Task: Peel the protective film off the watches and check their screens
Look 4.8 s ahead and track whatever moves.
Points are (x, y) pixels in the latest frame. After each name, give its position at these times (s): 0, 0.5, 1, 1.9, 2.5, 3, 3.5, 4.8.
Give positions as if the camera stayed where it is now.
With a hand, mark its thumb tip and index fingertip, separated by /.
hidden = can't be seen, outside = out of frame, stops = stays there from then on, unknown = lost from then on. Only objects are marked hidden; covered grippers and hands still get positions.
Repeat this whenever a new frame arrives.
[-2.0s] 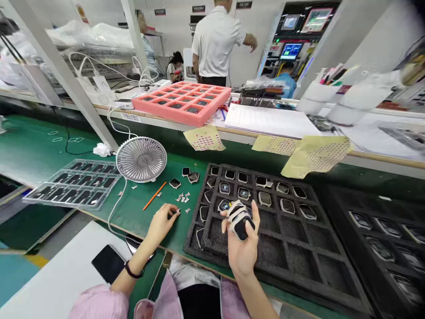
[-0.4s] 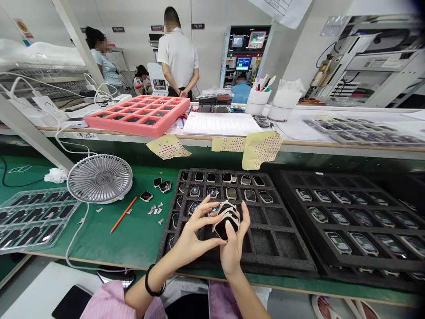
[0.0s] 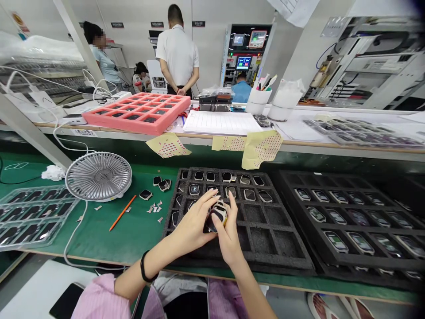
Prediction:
stack of smartwatches: (218, 214) (215, 215) (208, 217) (217, 215) (243, 226) (246, 227) stops
left hand: (215, 228)/(224, 203) (208, 219)/(219, 206) (216, 230)/(215, 208) (215, 231)/(210, 208) (189, 197)/(195, 189) (199, 188)/(215, 185) (177, 189)/(195, 183) (177, 194)/(195, 187)
right hand: (215, 214)/(230, 193) (206, 217)/(221, 193) (218, 213)/(213, 196) (216, 217)/(211, 209) (237, 226)/(234, 214) (239, 229)/(236, 215) stops

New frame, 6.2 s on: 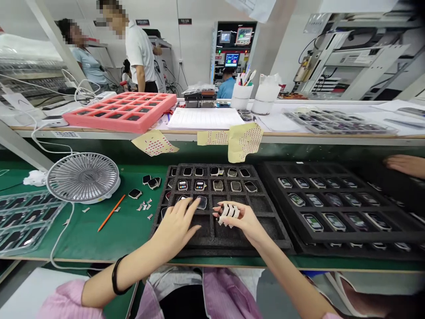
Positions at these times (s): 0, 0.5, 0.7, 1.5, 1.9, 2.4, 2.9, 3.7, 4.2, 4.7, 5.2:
stack of smartwatches: (228, 214) (244, 205) hidden hidden hidden hidden hidden hidden hidden hidden hidden
orange pry stick: (112, 213) (112, 213) (112, 213) (112, 213) (114, 205) (114, 207) (125, 206) (160, 200) (159, 199) (162, 201) (156, 201)
silver smartwatch: (188, 171) (188, 171) (188, 171) (188, 171) (188, 171) (185, 172) (179, 169) (161, 184) (155, 183) (149, 187) (143, 183)
smartwatch with yellow tab: hidden hidden (223, 202) (176, 226) stops
left hand: (198, 223)/(202, 200) (237, 212)/(246, 196) (224, 208)/(231, 194) (176, 188)/(179, 182) (114, 212)/(114, 208) (116, 210)/(117, 203) (121, 209)/(126, 210) (157, 203)/(168, 209) (154, 204)/(167, 210) (156, 205)/(169, 212) (152, 205)/(166, 212)
right hand: (221, 219)/(219, 204) (247, 200)/(240, 190) (254, 189)/(249, 180) (250, 208)/(243, 192) (203, 181)/(200, 177) (183, 172)/(188, 172) (177, 168)/(181, 165) (165, 175)/(164, 182) (161, 175)/(163, 182) (157, 179)/(161, 187) (156, 178)/(163, 185)

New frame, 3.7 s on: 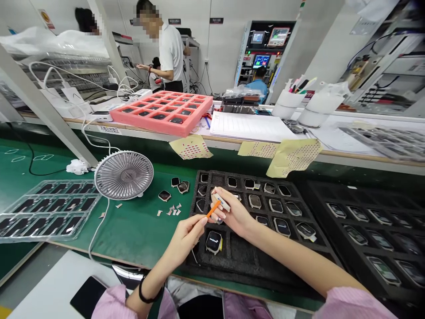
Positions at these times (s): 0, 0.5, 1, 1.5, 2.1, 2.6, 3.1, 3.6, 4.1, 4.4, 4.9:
orange pry stick: (209, 214) (208, 214) (211, 217) (205, 216) (201, 207) (188, 194) (170, 213) (183, 205) (226, 216) (225, 215) (220, 216)
silver smartwatch: (222, 202) (222, 202) (217, 207) (219, 205) (211, 212) (197, 204) (220, 178) stops
silver smartwatch: (232, 182) (232, 182) (232, 182) (232, 182) (232, 182) (232, 182) (232, 180) (232, 179) (234, 206) (234, 206) (230, 207)
left hand: (207, 218)/(213, 224) (204, 220)/(211, 225) (207, 221)/(214, 228) (203, 220)/(211, 227) (205, 211)/(202, 222) (196, 200)/(190, 211) (173, 216)/(168, 227) (184, 211)/(185, 212) (220, 221)/(222, 234) (218, 220)/(221, 233) (215, 218)/(217, 232)
right hand: (216, 187)/(214, 194) (214, 187)/(214, 195) (209, 192)/(210, 200) (211, 191)/(213, 199) (205, 196)/(205, 199) (194, 195)/(192, 195) (219, 175)/(218, 175) (227, 177)/(228, 175) (224, 193)/(224, 200) (226, 192)/(226, 200) (220, 193)/(221, 203)

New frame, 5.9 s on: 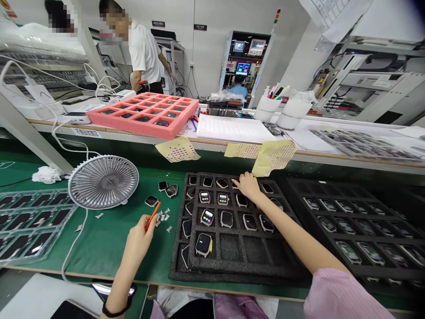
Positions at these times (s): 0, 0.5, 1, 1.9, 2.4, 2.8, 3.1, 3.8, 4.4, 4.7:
orange pry stick: (153, 216) (210, 211) (216, 211) (217, 213) (217, 212) (203, 210) (173, 208) (184, 241) (188, 264) (201, 236)
silver smartwatch: (236, 183) (234, 189) (226, 202) (228, 205) (227, 205) (216, 210) (234, 174) (238, 183) stops
left hand: (158, 217)/(156, 224) (207, 216)/(210, 227) (212, 215)/(216, 229) (214, 217)/(216, 232) (214, 216)/(216, 231) (215, 209)/(208, 220) (180, 209)/(175, 221) (182, 240)/(188, 242) (186, 259)/(198, 258) (205, 253)/(208, 235)
right hand: (232, 178)/(237, 180) (231, 178)/(230, 181) (219, 188)/(222, 196) (220, 189)/(225, 198) (221, 190)/(224, 204) (208, 196)/(211, 202) (231, 168)/(231, 171) (246, 197)/(240, 192) (264, 237)/(258, 238) (261, 211)/(255, 208)

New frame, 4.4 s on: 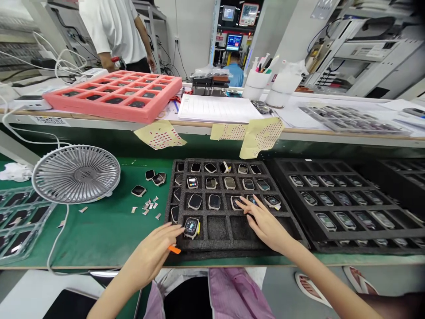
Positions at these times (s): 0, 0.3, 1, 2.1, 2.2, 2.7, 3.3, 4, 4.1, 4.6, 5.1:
orange pry stick: (173, 249) (186, 222) (181, 222) (192, 221) (193, 221) (186, 220) (182, 218) (170, 225) (170, 225) (172, 225) (167, 228)
left hand: (170, 245)/(183, 243) (190, 237)/(194, 220) (188, 227)/(185, 217) (198, 222)/(198, 219) (198, 224)/(199, 220) (191, 222)/(191, 217) (187, 220)/(187, 216) (175, 228)/(176, 224) (176, 228)/(177, 223) (177, 228)/(179, 222) (171, 230)/(175, 225)
right hand: (248, 216)/(242, 218) (246, 192)/(240, 190) (224, 163)/(221, 162) (261, 209)/(254, 197) (251, 210)/(243, 196) (268, 211)/(264, 199) (284, 196)/(281, 187) (226, 170)/(221, 168) (230, 170)/(223, 167) (239, 163)/(245, 163) (239, 167)/(241, 165)

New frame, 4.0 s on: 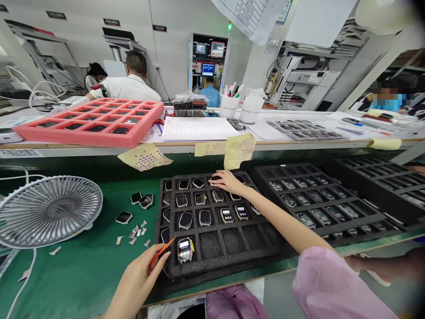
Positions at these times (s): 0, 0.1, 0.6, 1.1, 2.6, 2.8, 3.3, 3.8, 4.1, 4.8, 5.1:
orange pry stick: (161, 253) (161, 252) (163, 252) (158, 256) (194, 231) (184, 237) (176, 218) (132, 235) (129, 236) (199, 222) (195, 219)
silver smartwatch: (229, 179) (229, 179) (229, 179) (230, 179) (200, 222) (195, 228) (186, 218) (221, 178) (225, 181) stops
silver smartwatch: (241, 179) (241, 179) (241, 179) (241, 179) (241, 179) (241, 179) (241, 179) (239, 177) (237, 176) (219, 198) (206, 212)
left hand: (167, 255)/(168, 249) (167, 254)/(169, 248) (169, 254)/(170, 246) (162, 258)/(167, 250) (192, 235)/(198, 250) (196, 230)/(197, 245) (178, 220)/(179, 230) (138, 233)/(138, 241) (133, 234)/(133, 237) (195, 228)/(200, 239) (193, 225)/(198, 242)
right hand: (214, 184)/(208, 183) (217, 184)/(211, 182) (225, 176)/(231, 175) (225, 180)/(227, 178) (191, 208)/(197, 217) (189, 214)/(189, 216) (188, 204)/(187, 205) (220, 175)/(219, 176) (230, 174)/(229, 175) (215, 188)/(217, 193) (199, 200)/(202, 205)

